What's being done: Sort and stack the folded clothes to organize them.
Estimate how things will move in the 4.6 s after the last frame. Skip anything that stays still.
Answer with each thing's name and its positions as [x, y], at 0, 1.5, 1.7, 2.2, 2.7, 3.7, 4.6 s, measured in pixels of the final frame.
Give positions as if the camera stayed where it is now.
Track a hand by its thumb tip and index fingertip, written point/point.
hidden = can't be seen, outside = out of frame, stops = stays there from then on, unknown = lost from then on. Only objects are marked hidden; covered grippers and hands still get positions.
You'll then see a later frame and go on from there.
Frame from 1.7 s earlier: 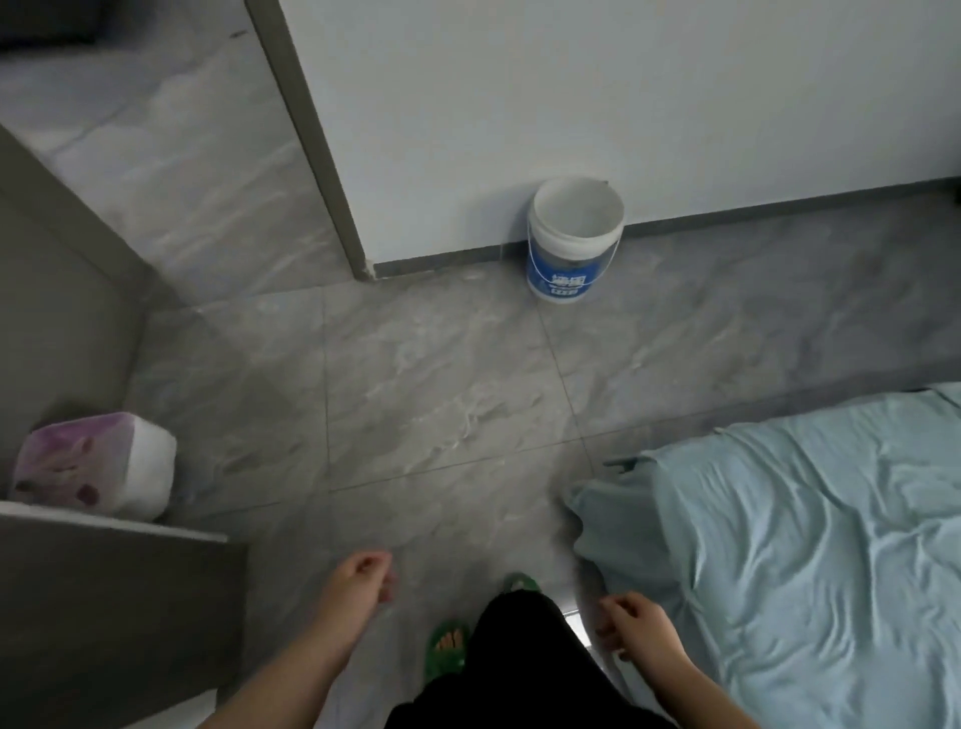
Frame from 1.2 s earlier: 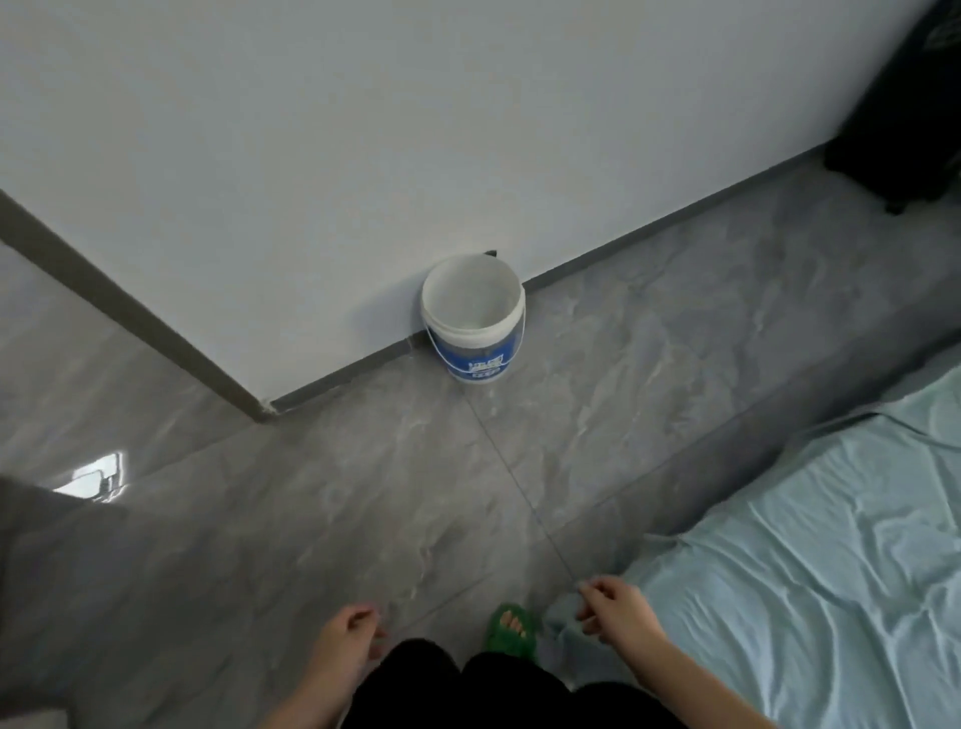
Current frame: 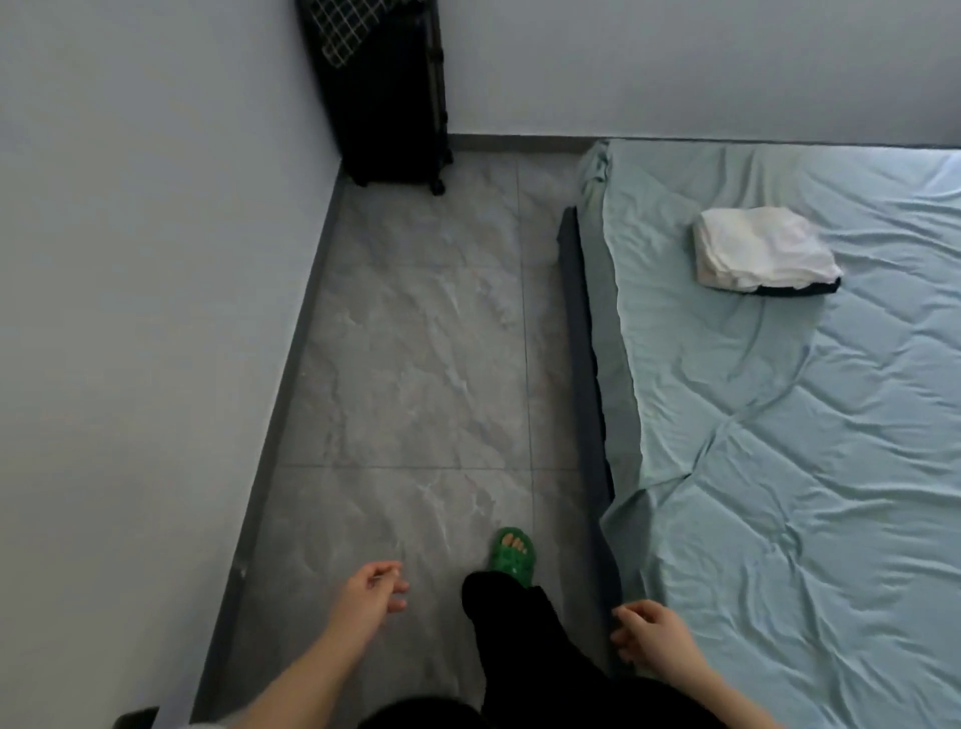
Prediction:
stack of folded clothes with white top layer: [764, 250] [764, 250] [764, 250] [764, 250] [764, 250] [756, 197] [595, 415]
left hand: [390, 578]/[399, 574] [628, 174]/[632, 181] [675, 180]/[679, 183] [766, 237]/[789, 234] [746, 216]/[752, 203] [786, 175]/[774, 184] [670, 409]/[663, 410]
right hand: [618, 621]/[615, 630] [694, 257]/[689, 258] [722, 233]/[716, 232] [770, 247]/[794, 247] [762, 259]/[788, 291] [770, 211]/[758, 232] [553, 453]/[547, 469]

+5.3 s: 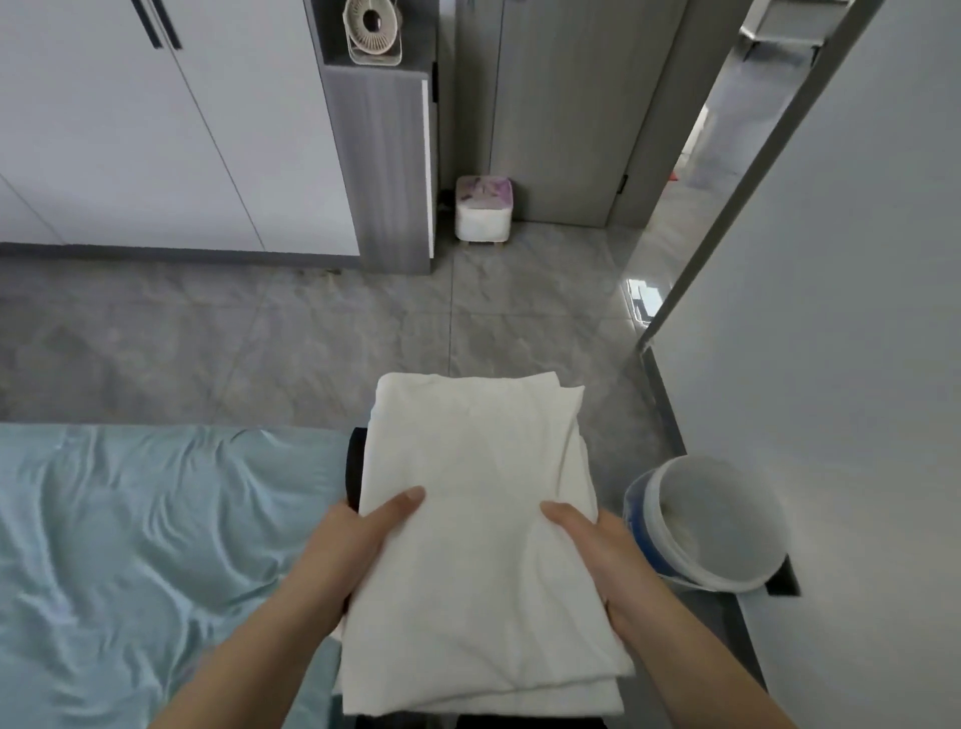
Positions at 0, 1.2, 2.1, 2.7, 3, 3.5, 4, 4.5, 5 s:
stack of folded clothes with white top layer: [479, 538] [394, 192] [232, 140] [40, 146] outside outside outside outside outside
left hand: [420, 490]/[405, 494] [353, 175]/[354, 207] [198, 134]/[206, 157] outside/[1, 161] outside outside outside outside outside
right hand: [542, 503]/[545, 500] [423, 172]/[423, 175] [231, 119]/[235, 129] [39, 120]/[54, 133] outside outside outside outside outside

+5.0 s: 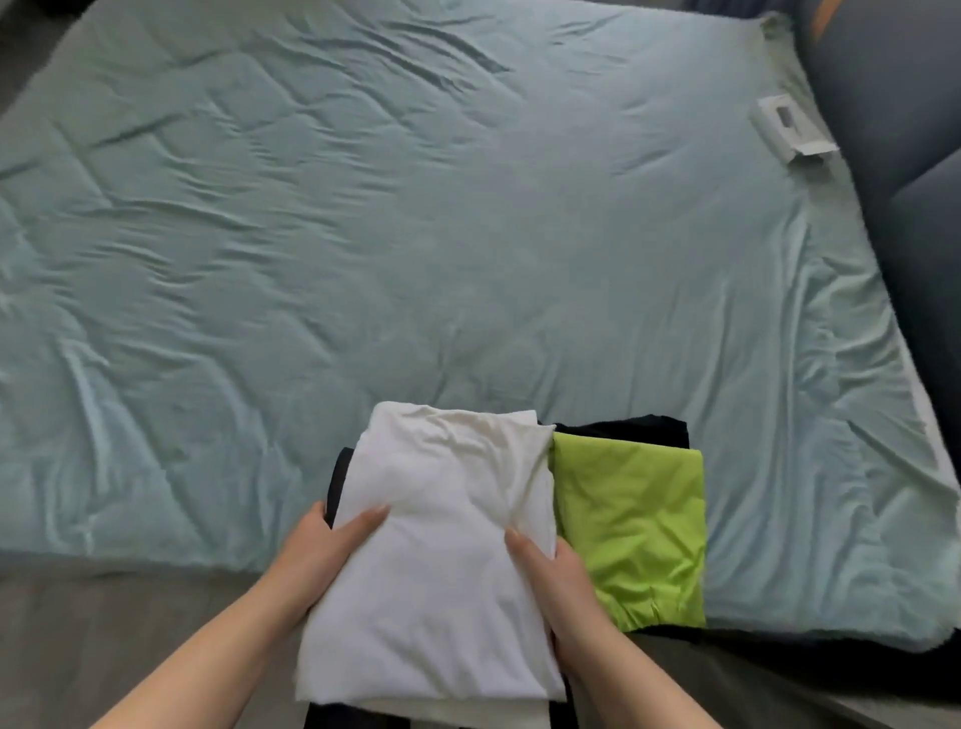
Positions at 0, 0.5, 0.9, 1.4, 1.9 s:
stack of folded clothes with white top layer: [438, 549] [442, 490] [458, 499] stops
left hand: [390, 508]/[378, 506] [400, 455]/[378, 457] [405, 485]/[371, 475] [420, 512]/[377, 464] [446, 560]/[447, 479]
right hand: [506, 537]/[509, 527] [494, 475]/[498, 477] [512, 496]/[519, 502] [492, 523]/[511, 491] [471, 564]/[481, 507]

